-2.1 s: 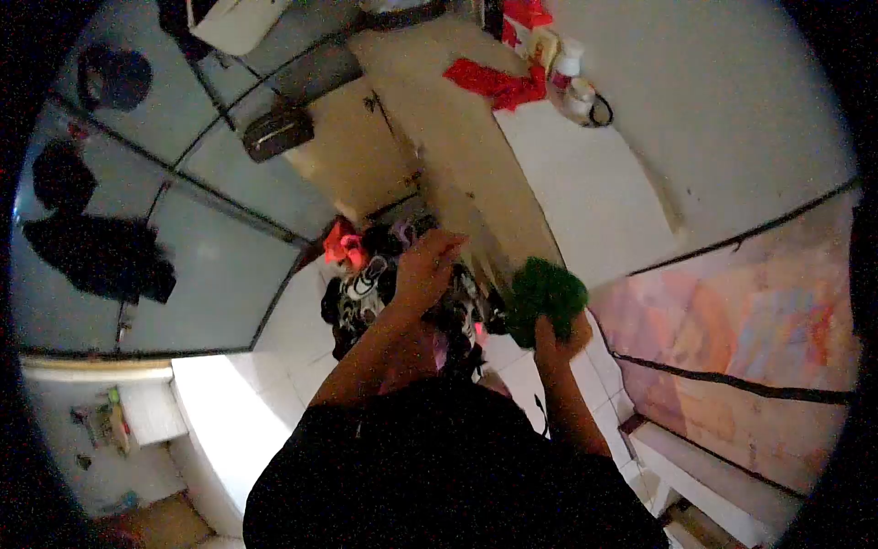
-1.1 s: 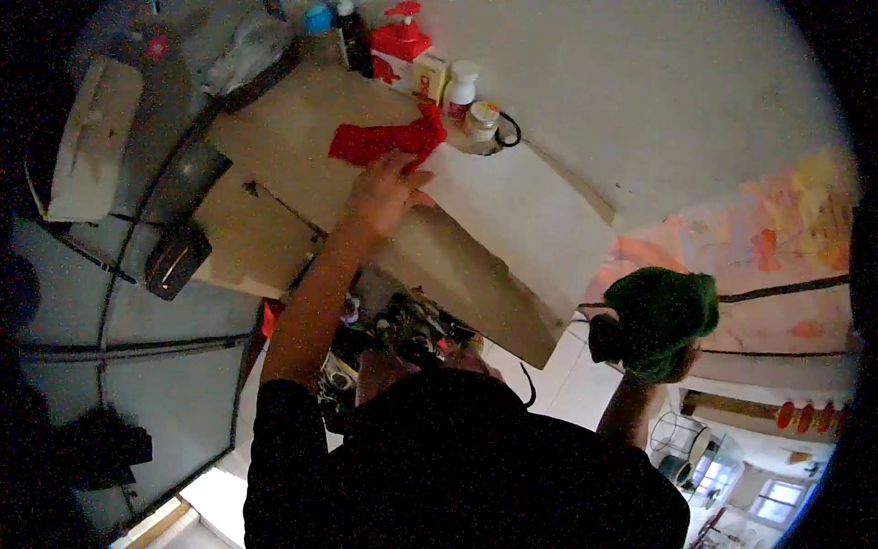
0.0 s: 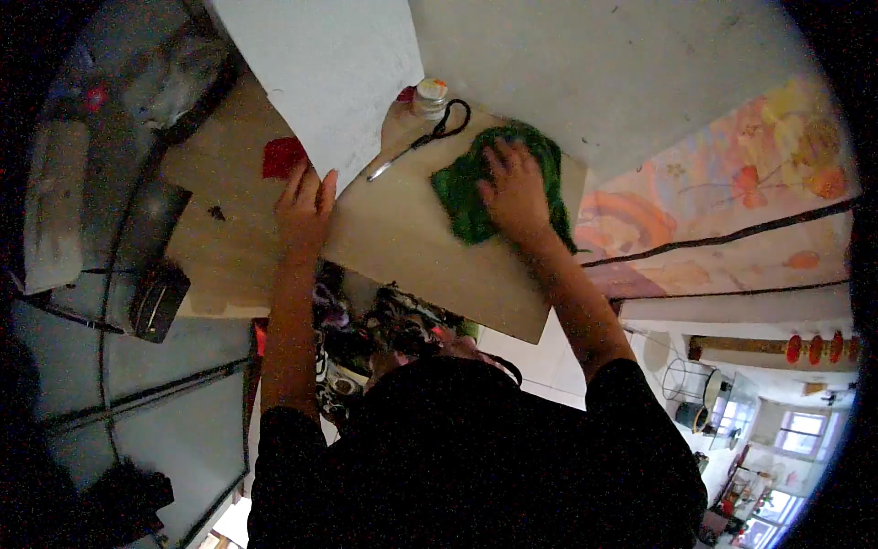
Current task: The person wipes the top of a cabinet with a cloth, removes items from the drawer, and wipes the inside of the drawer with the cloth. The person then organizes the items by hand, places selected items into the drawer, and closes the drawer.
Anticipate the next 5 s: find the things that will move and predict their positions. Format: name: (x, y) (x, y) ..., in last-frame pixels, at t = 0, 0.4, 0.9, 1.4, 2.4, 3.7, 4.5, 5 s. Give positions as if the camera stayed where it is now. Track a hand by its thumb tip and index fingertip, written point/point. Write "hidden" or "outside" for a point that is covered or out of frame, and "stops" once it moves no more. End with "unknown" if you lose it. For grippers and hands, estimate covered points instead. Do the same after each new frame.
green cloth: (497, 181) (387, 252) stops
white sheet with torn corner: (329, 75) (482, 160) (572, 233) (567, 235) (554, 208) (298, 305) (335, 329) (359, 311)
red knitted cloth: (283, 156) (283, 156) (283, 156) (283, 156) (288, 270) hidden hidden hidden
pen with black hair tie: (436, 129) (445, 126) (456, 123) (420, 115) hidden hidden hidden hidden
left hand: (331, 175)/(318, 168) (364, 207)/(364, 180) (458, 129)/(431, 122) (411, 126)/(399, 110) (259, 262)/(256, 260) (284, 331)/(292, 325) (282, 341)/(293, 335) (295, 330)/(293, 325)
right hand: (479, 187)/(484, 152) (483, 262)/(499, 194) (566, 296)/(572, 271) (555, 299)/(566, 276) (567, 283)/(557, 267) (337, 296)/(306, 281) (425, 337)/(421, 313) (464, 322)/(461, 288)

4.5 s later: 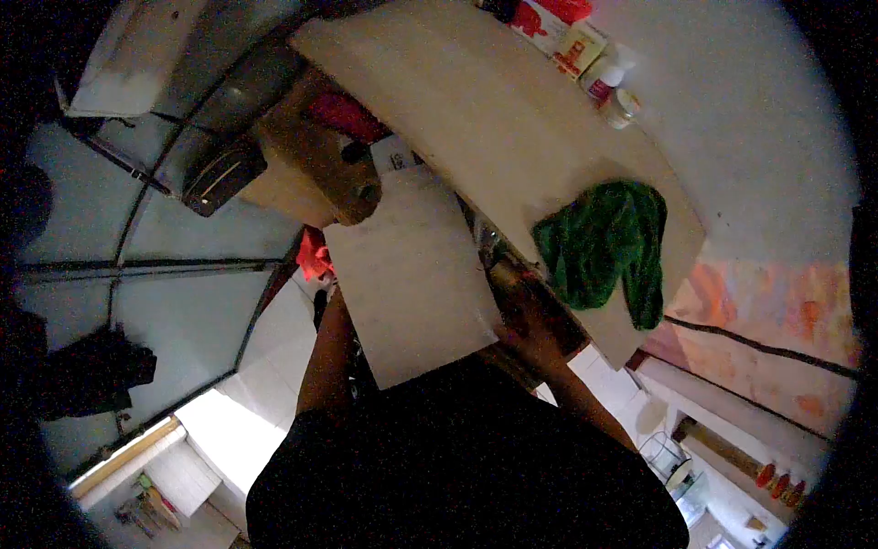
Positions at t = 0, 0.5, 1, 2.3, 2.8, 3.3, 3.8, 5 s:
green cloth: (604, 247) (604, 247) (604, 247) (558, 162) (405, 49) (374, 49) (633, 183) (466, 88)
white sheet with torn corner: (414, 274) (439, 265) (444, 278) (439, 255) (439, 255) hidden hidden hidden
red knitted cloth: hidden hidden (404, 197) (435, 195) (435, 195) hidden hidden hidden
wooden drawer: (405, 220) (405, 220) (405, 220) (412, 242) (414, 232) (448, 223) (463, 240) (420, 200)
left hand: (348, 264)/(359, 262) (365, 258)/(362, 251) (379, 179)/(359, 159) (393, 250)/(377, 235) (398, 251)/(378, 234) (432, 208)/(399, 180) (474, 170)/(421, 126) outside
right hand: (509, 321)/(512, 295) (533, 317)/(546, 285) (527, 305)/(525, 301) (520, 201)/(512, 154) (369, 81)/(365, 53) (339, 80)/(337, 58) (621, 195)/(625, 162) (428, 130)/(418, 94)

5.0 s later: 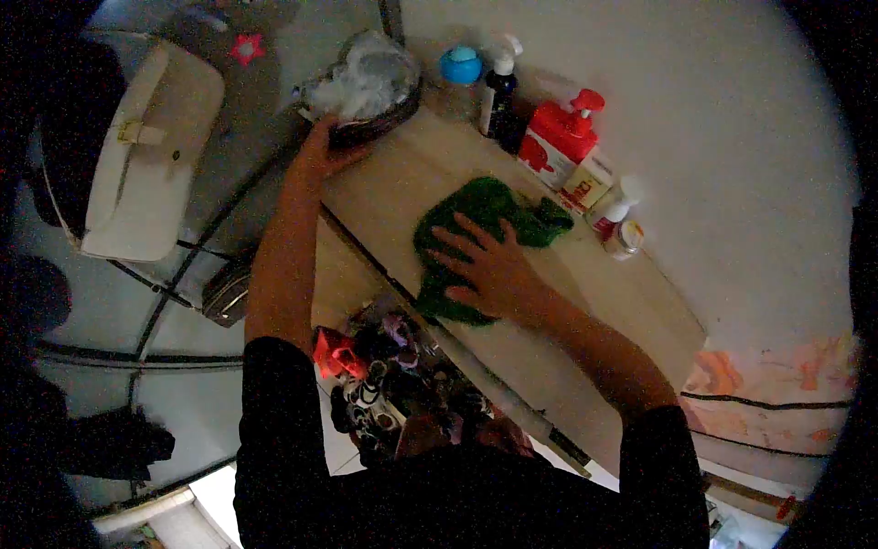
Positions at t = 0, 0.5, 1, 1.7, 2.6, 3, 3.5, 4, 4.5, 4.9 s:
green cloth: (477, 236) (436, 191) (421, 103) (408, 110) (468, 240) (405, 193) (355, 172) (466, 268) (524, 318) (500, 278)
dark basket holding plastic bags: (361, 89) (335, 142) (255, 244) (246, 264) (381, 82) (373, 97) stops
left hand: (353, 121)/(353, 119) (314, 191)/(318, 181) (239, 309)/(249, 288) (248, 345)/(238, 314) (370, 116)/(375, 112) (334, 252)/(321, 233) (385, 309)/(361, 278) (423, 321)/(402, 297) (418, 362)/(416, 342) (441, 357)/(429, 343)
right hand: (444, 291)/(432, 250) (403, 228)/(393, 201) (382, 100)/(398, 81) (377, 128)/(380, 107) (452, 297)/(432, 260) (372, 233)/(363, 201) (338, 219)/(316, 188) (434, 306)/(409, 269) (526, 337)/(508, 314) (498, 293)/(480, 270)

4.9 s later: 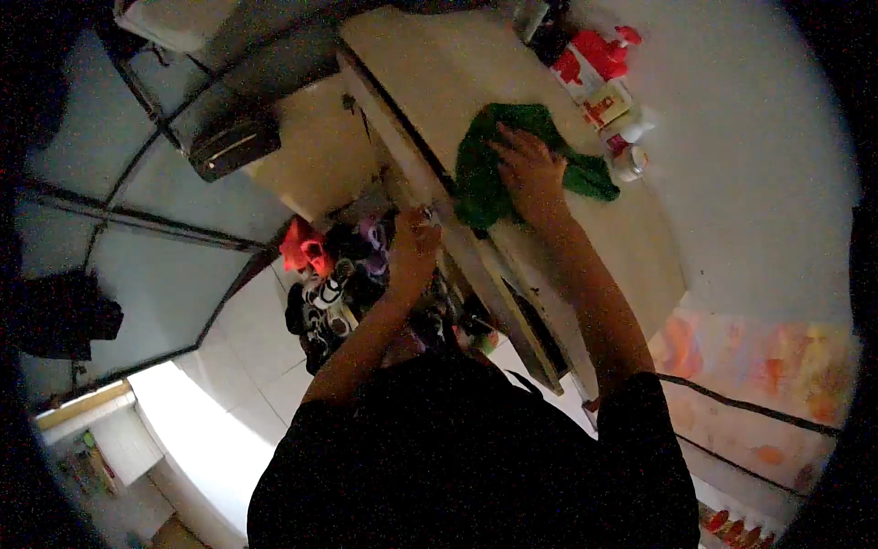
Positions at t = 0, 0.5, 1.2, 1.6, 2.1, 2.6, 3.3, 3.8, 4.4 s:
green cloth: (513, 159) (444, 112) (587, 237) (655, 276) (681, 281) stops
white sheet with torn corner: hidden hidden hidden hidden (482, 300) (464, 296) (463, 300) (408, 310) (616, 277)
pen with black hair tie: hidden hidden hidden hidden (435, 241) (435, 241) (413, 237) (330, 229) (520, 164)
wooden drawer: (450, 231) (448, 218) (449, 222) (445, 228) (422, 255) (409, 252) (430, 256) stops
left hand: (433, 229)/(423, 215) (416, 212)/(420, 201) (435, 209)/(436, 207) (428, 192)/(426, 190) (392, 240)/(390, 228) (374, 243)/(370, 230) (421, 242)/(416, 194) (350, 204)/(348, 196) (502, 162)/(508, 151)
right hand: (506, 175)/(496, 148) (404, 129)/(394, 91) (602, 257)/(609, 234) (674, 300)/(679, 286) (676, 285)/(695, 276) (480, 356)/(493, 310) (491, 356)/(509, 335) (480, 370)/(485, 321) (622, 370)/(637, 352)

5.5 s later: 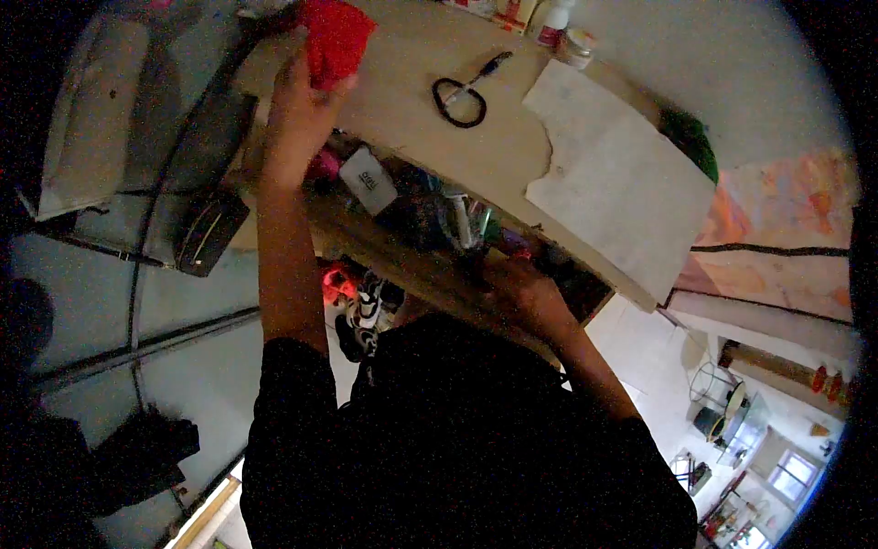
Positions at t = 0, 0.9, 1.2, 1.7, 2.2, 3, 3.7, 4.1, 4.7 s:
red knitted cloth: (335, 38) (371, 51) stops
blue printed card: hidden (433, 200) (434, 209) (393, 202) (437, 70) (436, 90) stops
bunch of brass padlock, pink ball and watch: (499, 257) (508, 262) (508, 260) (510, 270) (509, 265) (502, 280) (615, 138) (623, 136) (623, 142)
bundle of white box and small items: (368, 180) (368, 180) (368, 180) (368, 180) (368, 180) (368, 180) (368, 180) (368, 180) (392, 178)
left hand: (350, 68)/(318, 39) (451, 223)/(426, 196) (440, 232)/(426, 213) (400, 233)/(385, 213) (444, 65)/(414, 52) (402, 200)/(378, 176) (443, 256)/(449, 201) (439, 252)/(452, 206) (425, 198)/(393, 164)
right hand: (491, 297)/(483, 275) (511, 279)/(534, 244) (503, 273)/(519, 241) (511, 285)/(518, 259) (501, 270)/(508, 245) (511, 294)/(514, 270) (621, 149)/(629, 137) (638, 147)/(663, 126) (535, 308)/(553, 266)

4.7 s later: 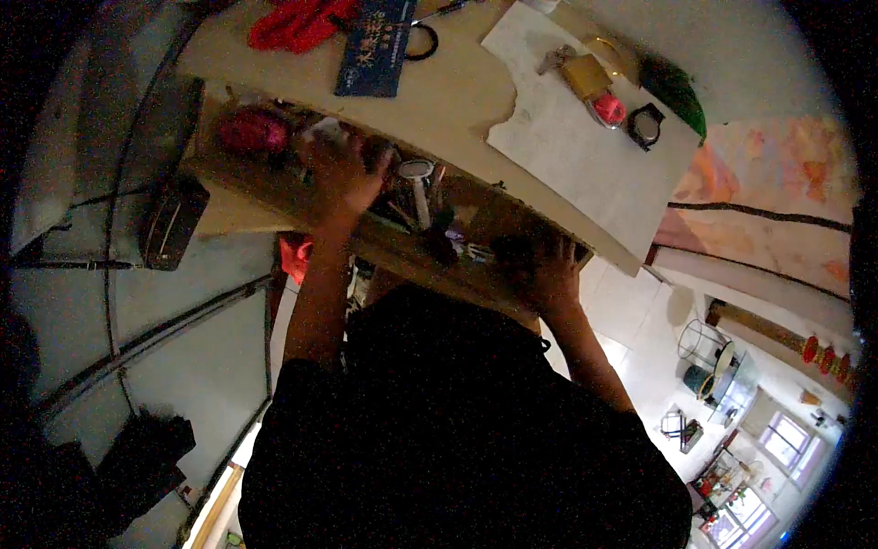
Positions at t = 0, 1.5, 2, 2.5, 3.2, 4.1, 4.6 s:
bundle of white box and small items: (336, 144) (424, 189) (409, 208) (533, 37) (486, 21) (486, 21) hidden
folded white paper: hidden (250, 97) (250, 97) hidden hidden (372, 192) (525, 66)
left hand: (383, 161)/(347, 128) (431, 196)/(400, 166) (409, 225)/(379, 193) (528, 75)/(502, 10) (314, 106)/(285, 83) (379, 246)/(380, 220) (385, 208)/(393, 206)
right hand: (506, 272)/(524, 226) (466, 209)/(458, 202) (404, 234)/(413, 195) (542, 80)/(542, 43) (523, 157)/(522, 127) (404, 264)/(411, 201) (549, 202)/(572, 133)

